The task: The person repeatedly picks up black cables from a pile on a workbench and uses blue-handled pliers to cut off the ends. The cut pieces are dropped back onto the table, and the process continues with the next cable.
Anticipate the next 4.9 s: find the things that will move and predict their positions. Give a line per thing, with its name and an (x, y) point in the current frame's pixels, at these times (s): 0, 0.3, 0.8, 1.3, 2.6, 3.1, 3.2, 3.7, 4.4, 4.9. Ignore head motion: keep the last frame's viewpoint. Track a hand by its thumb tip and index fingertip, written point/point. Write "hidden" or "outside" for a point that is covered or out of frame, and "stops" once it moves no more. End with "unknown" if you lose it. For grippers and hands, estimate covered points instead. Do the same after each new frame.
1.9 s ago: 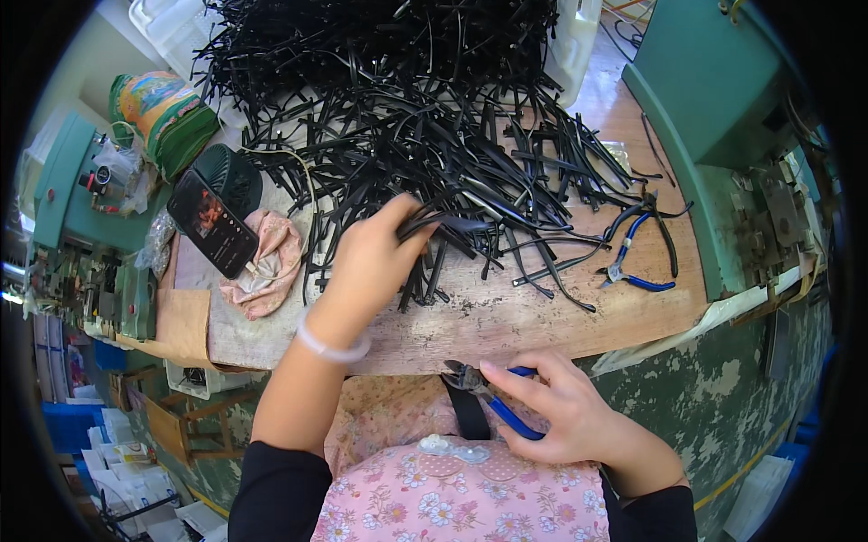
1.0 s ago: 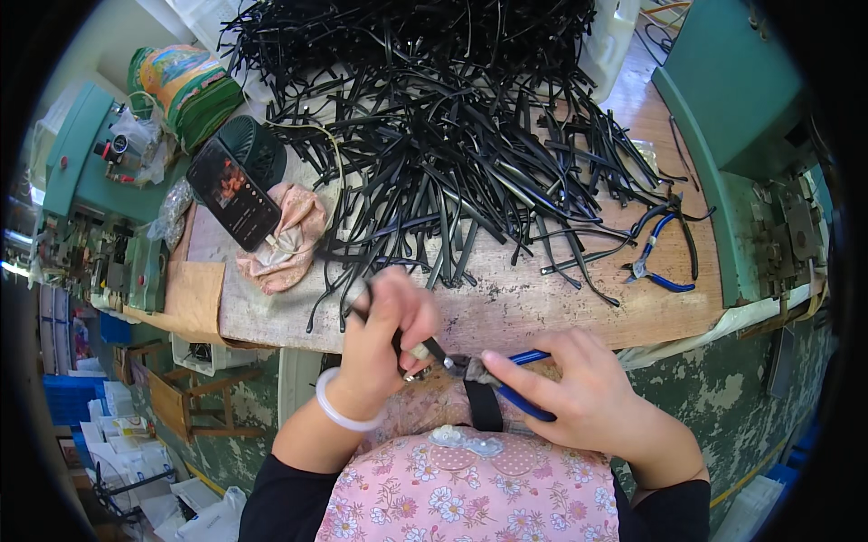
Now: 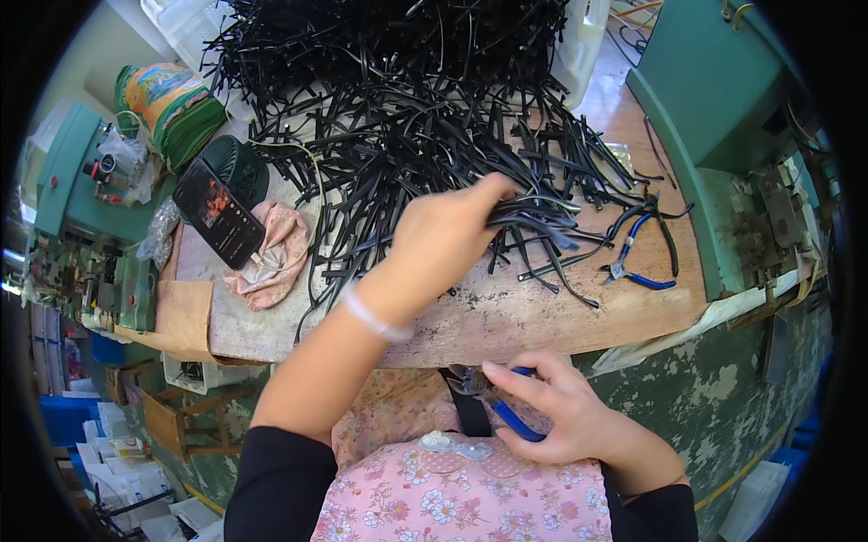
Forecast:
blue-handled cutting pliers: (494, 389) (500, 385) (493, 365) (488, 366) (498, 392) (481, 381) (480, 380) (489, 373) (500, 386) (503, 375)
bunch of black plastic eyeglass arms: (505, 213) (493, 209) (374, 282) (342, 356) (388, 237) (375, 298) (375, 298) (344, 394) (451, 208) (376, 246)
left hand: (484, 216)/(493, 196) (488, 211)/(502, 202) (378, 240)/(396, 296) (324, 350)/(378, 348) (423, 245)/(421, 224) (398, 263)/(391, 319) (401, 263)/(391, 321) (340, 383)/(377, 378) (463, 213)/(457, 201) (407, 253)/(391, 219)
right hand: (508, 429)/(484, 372) (514, 427)/(495, 368) (512, 400)/(488, 349) (516, 401)/(480, 355) (513, 425)/(490, 369) (505, 407)/(474, 362) (505, 406)/(472, 363) (514, 410)/(482, 358) (516, 424)/(494, 369) (518, 415)/(498, 356)

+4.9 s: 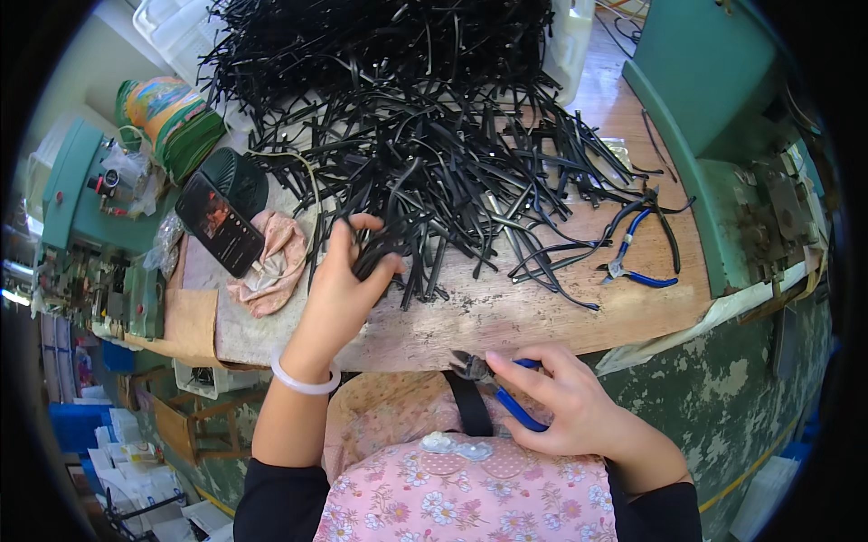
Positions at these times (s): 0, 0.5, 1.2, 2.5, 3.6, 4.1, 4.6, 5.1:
blue-handled cutting pliers: (496, 378) (471, 377) (468, 384) (489, 363) (491, 371) (506, 374) (506, 381) (486, 369)
bunch of black plastic eyeglass arms: (370, 251) (366, 310) (331, 412) (363, 289) (325, 369) (354, 273) (467, 201) (353, 290)
left hand: (400, 257)/(385, 224) (385, 280)/(389, 325) (329, 393)/(361, 379) (372, 239)/(380, 291) (317, 338)/(357, 358) (376, 236)/(405, 219) (464, 187)/(485, 177) (360, 241)/(362, 297)
right hand: (513, 418)/(490, 359) (496, 405)/(460, 363) (495, 419)/(456, 367) (507, 398)/(480, 348) (518, 406)/(480, 357) (515, 414)/(499, 353) (518, 419)/(503, 360) (513, 398)/(480, 352)

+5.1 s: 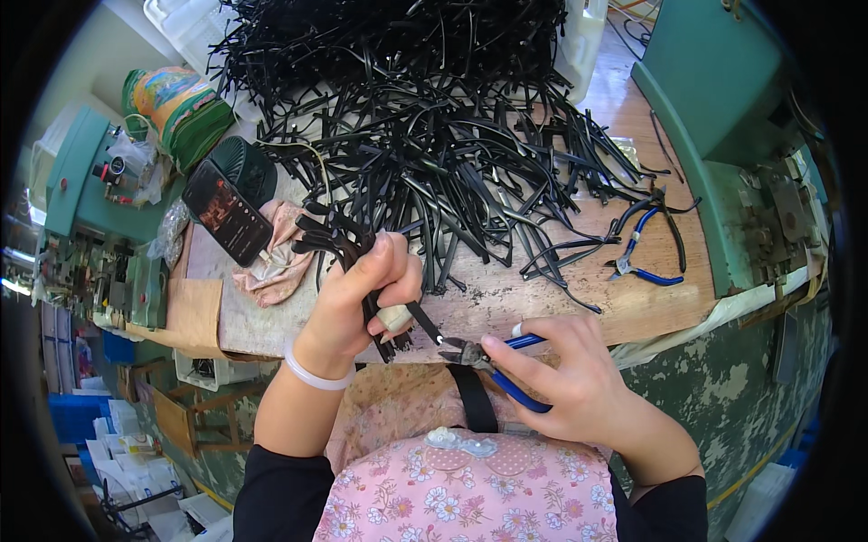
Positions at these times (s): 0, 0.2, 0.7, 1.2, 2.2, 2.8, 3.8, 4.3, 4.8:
blue-handled cutting pliers: (495, 360) (492, 363) (505, 362) (534, 377) (498, 371) (510, 374) (509, 314) (492, 291) (492, 291)
bunch of black plastic eyeglass arms: (366, 278) (365, 284) (352, 403) (382, 260) (373, 297) (344, 390) (338, 340) (449, 404) (436, 449)
left hand: (375, 229)/(375, 286) (389, 241)/(381, 299) (342, 406)/(380, 389) (379, 199)/(410, 255) (369, 241)/(389, 301) (306, 414)/(371, 389) (329, 321)/(359, 343) (470, 411)/(471, 399) (474, 446)/(450, 432)
right hand: (521, 390)/(491, 343) (524, 391)/(485, 349) (528, 395)/(498, 343) (539, 412)/(524, 348) (524, 401)/(492, 356) (531, 407)/(498, 356) (511, 359)/(506, 300) (502, 387)/(483, 341) (519, 349)/(464, 303)

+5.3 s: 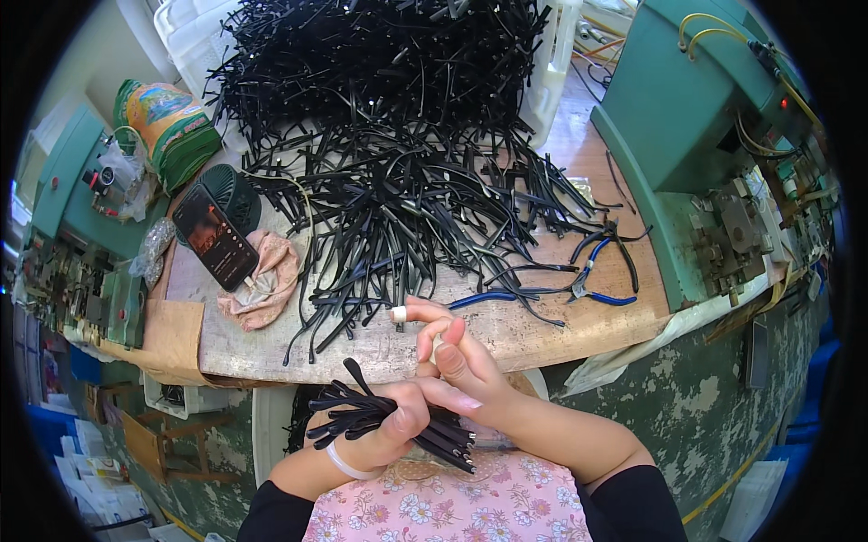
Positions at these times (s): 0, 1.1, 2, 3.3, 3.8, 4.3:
blue-handled cutting pliers: (461, 309) (468, 322) (470, 372) (523, 370) (532, 368) (554, 330)
bunch of black plastic eyeglass arms: (391, 420) (376, 202) (324, 338) hidden hidden (195, 461)
left hand: (399, 411)/(406, 434) (404, 198)/(405, 200) (290, 317)/(339, 350) unknown
right hand: (443, 343)/(412, 349) (474, 357)/(470, 303) (494, 402)/(459, 360) (515, 411)/(512, 336) (523, 407)/(522, 333) (542, 339)/(541, 312)

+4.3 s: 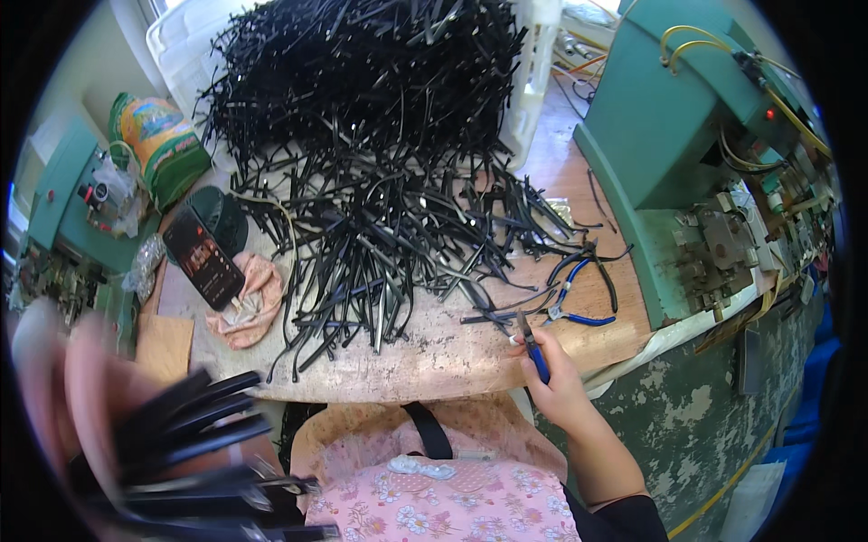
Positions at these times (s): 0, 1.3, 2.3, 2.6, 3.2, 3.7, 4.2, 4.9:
blue-handled cutting pliers: (534, 352) (443, 403) (479, 416) (481, 430) (468, 421) (451, 409) (465, 400) (502, 408)
bunch of black plastic eyeglass arms: (190, 461) (343, 342) (387, 343) (493, 309) (357, 234) (331, 329) (309, 406) (307, 371)
right hand: (522, 362)/(522, 336) (471, 429)/(434, 394) (487, 447)/(470, 398) (490, 457)/(473, 411) (478, 452)/(462, 403) (477, 431)/(443, 397) (487, 426)/(458, 386) (500, 440)/(486, 382)

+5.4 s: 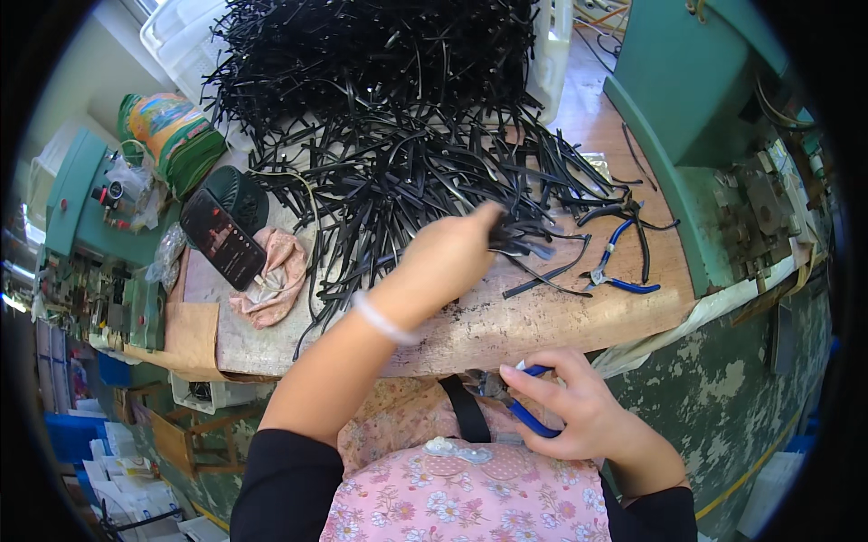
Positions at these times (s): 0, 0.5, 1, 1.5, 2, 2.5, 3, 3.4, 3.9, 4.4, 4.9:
blue-handled cutting pliers: (510, 392) (529, 387) (551, 362) (477, 386) (484, 378) (485, 385) (495, 400) (492, 378) (496, 372) (491, 368) (466, 400)
bunch of black plastic eyeglass arms: (502, 233) (498, 232) (402, 275) (350, 315) (335, 352) (337, 396) (439, 288) (361, 316) (361, 324) (354, 324) (338, 331)
left hand: (490, 247)/(489, 222) (484, 254)/(484, 234) (388, 297)/(386, 260) (374, 287)/(373, 320) (363, 347)/(366, 350) (349, 385)/(361, 384) (415, 301)/(422, 276) (377, 289)/(386, 308) (400, 296)/(413, 297) (370, 305)/(395, 298) (343, 299)/(349, 329)
right hand: (524, 423)/(505, 375) (527, 420)/(514, 360) (536, 411)/(540, 332) (499, 415)/(465, 372) (512, 408)/(473, 370) (512, 414)/(475, 369) (514, 431)/(485, 383) (507, 409)/(483, 361) (509, 406)/(487, 355) (493, 412)/(485, 339) (492, 428)/(455, 389)

